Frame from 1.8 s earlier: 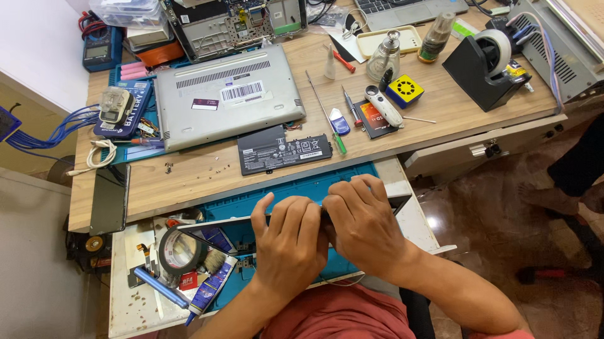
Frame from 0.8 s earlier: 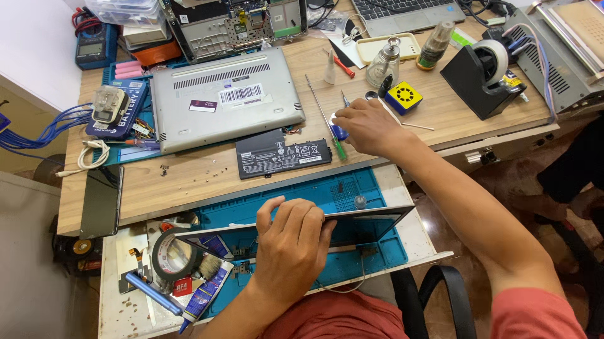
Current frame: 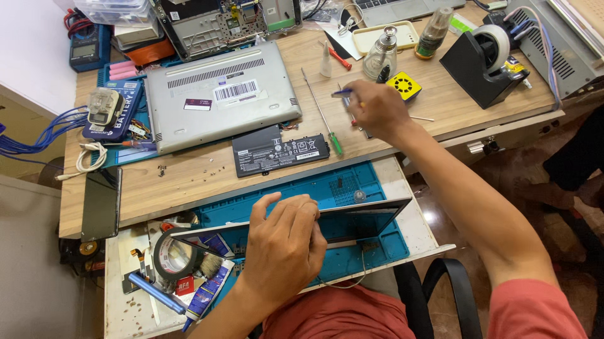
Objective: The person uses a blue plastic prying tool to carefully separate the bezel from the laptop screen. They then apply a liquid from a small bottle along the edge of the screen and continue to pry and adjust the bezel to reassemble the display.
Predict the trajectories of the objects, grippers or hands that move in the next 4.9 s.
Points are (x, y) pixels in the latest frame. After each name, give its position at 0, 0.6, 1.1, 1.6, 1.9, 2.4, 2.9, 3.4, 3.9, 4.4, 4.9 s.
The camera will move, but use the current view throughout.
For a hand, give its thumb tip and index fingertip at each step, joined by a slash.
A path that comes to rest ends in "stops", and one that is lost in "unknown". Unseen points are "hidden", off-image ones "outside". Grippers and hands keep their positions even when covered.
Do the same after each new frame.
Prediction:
laptop screen assembly: (297, 229) (289, 224) (285, 223) (287, 225) (287, 224) (286, 223) (288, 220) (286, 224) stops
blue plastic prying tool: (342, 93) (334, 193) (333, 184) (332, 185) (331, 182) (326, 183) (338, 198) (330, 180) (352, 191) (351, 233) (358, 205)
right hand: (355, 93)/(349, 93) (332, 200)/(327, 192) (328, 193)/(323, 188) (328, 192)/(322, 186) (328, 191)/(321, 186) (321, 190)/(319, 188) (337, 207)/(333, 194) (328, 189)/(321, 185) (352, 195)/(348, 188) (366, 247)/(357, 235) (355, 209)/(349, 201)

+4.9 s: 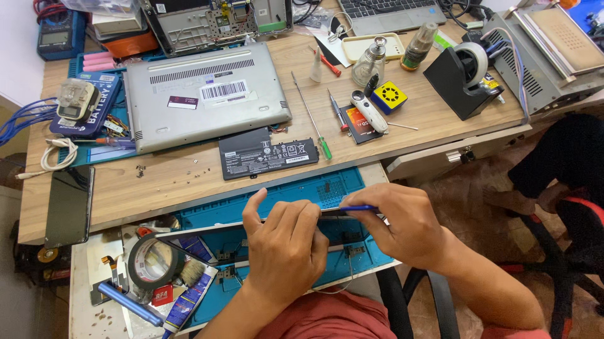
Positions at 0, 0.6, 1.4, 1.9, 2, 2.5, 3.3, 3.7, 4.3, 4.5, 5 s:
blue plastic prying tool: (357, 208) (359, 187) (354, 181) (352, 182) (352, 181) (351, 187) (353, 192) (349, 184) (348, 184) (364, 181) (443, 186)
left hand: (312, 225)/(318, 214) (312, 229)/(319, 221) (323, 224)/(330, 218) (324, 223)/(330, 217) (324, 223)/(330, 221) (315, 225)/(323, 218) (316, 220)/(323, 212) (316, 223)/(323, 214) (317, 222)/(324, 215) (312, 215)/(321, 205) (320, 211)/(324, 196)
right hand: (353, 212)/(347, 204) (350, 198)/(349, 191) (344, 194)/(344, 190) (343, 195)/(344, 190) (340, 195)/(340, 191) (339, 200)/(339, 195) (342, 203)/(340, 195) (337, 197)/(338, 191) (337, 197)/(338, 193) (354, 186)/(356, 176) (434, 187)/(442, 182)

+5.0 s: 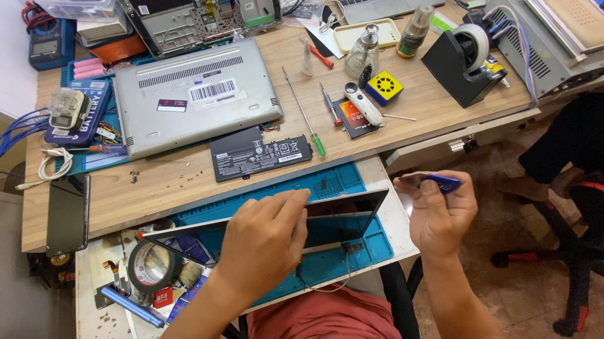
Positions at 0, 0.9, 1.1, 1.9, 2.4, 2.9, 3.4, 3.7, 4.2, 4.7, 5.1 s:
laptop screen assembly: (278, 231) (279, 237) (272, 238) (240, 246) (242, 247) (244, 247) (245, 250) (246, 250) (248, 251) (258, 255) (254, 257)
blue plastic prying tool: (437, 182) (443, 201) (361, 253) (165, 251) (165, 254) (159, 258) (167, 228) (162, 224) (166, 257) (172, 227) (177, 214)
left hand: (305, 214)/(310, 199) (164, 234)/(156, 217) (154, 229)/(158, 217) (144, 217)/(153, 207) (145, 218)/(154, 210) (148, 218)/(157, 213) (148, 222)/(157, 216) (147, 221)/(156, 215) (147, 222)/(157, 217) (151, 224)/(157, 220) (146, 226)/(155, 222)
right hand: (428, 183)/(436, 178) (426, 199)/(436, 186) (330, 244)/(346, 241) (163, 247)/(156, 248) (163, 252)/(157, 250) (157, 260)/(157, 256) (164, 228)/(158, 228) (161, 228)/(155, 229) (165, 253)/(161, 254) (164, 231)/(165, 232) (171, 227)/(173, 222)

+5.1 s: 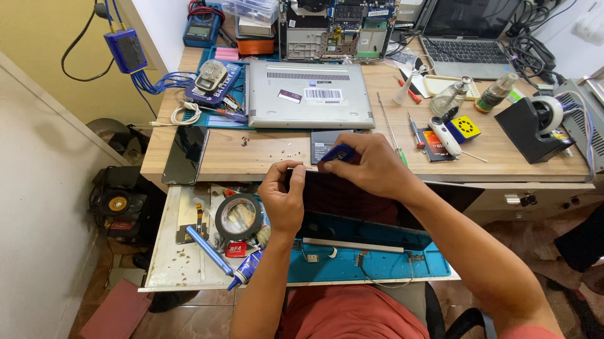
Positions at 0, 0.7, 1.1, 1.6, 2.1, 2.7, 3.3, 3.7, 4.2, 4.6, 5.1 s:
laptop screen assembly: (376, 210) (375, 208) (378, 209) (376, 190) (368, 181) (368, 180) (369, 177) (371, 177) (374, 180) (374, 180) (378, 184)
blue plastic prying tool: (336, 155) (334, 146) (335, 149) (355, 168) (344, 185) (350, 171) (351, 180) (349, 181) (356, 162) (346, 179) (342, 174)
left hand: (297, 163)/(301, 163) (316, 174)/(315, 168) (325, 182)/(319, 174) (327, 186)/(317, 178) (325, 189)/(316, 183) (325, 185)/(320, 181) (339, 179)/(324, 175) (340, 180)/(326, 175) (352, 178)/(333, 174) (349, 180)/(334, 177) (347, 178)/(333, 178)
right hand: (327, 164)/(330, 162) (323, 154)/(325, 146) (322, 162)/(327, 154) (344, 174)/(346, 166) (349, 183)/(343, 180) (339, 177)/(342, 174) (360, 178)/(354, 177) (351, 181)/(350, 176) (347, 169)/(351, 167) (354, 180)/(354, 181) (350, 177)/(351, 180)

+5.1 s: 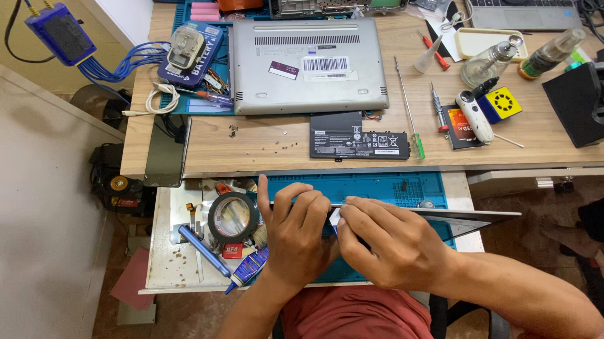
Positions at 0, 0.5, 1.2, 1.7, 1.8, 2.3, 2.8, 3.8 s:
laptop screen assembly: (382, 224) (382, 230) (384, 232) (392, 235) (394, 237) (400, 233) (374, 230) (382, 267)
blue plastic prying tool: (336, 221) (343, 201) (392, 201) (522, 226) (579, 235) (508, 234) (471, 227) (477, 235)
left hand: (344, 215)/(327, 212) (354, 221)/(328, 216) (358, 223)/(330, 219) (360, 224)/(333, 223) (360, 223)/(334, 221) (346, 215)/(333, 211) (305, 212)/(278, 200) (285, 222)/(290, 204)
right hand: (345, 228)/(348, 227) (344, 208)/(357, 207) (376, 208)/(374, 201) (489, 217)/(506, 219) (547, 224)/(575, 228) (502, 241)/(526, 225) (481, 223)/(470, 211) (476, 242)/(472, 215)

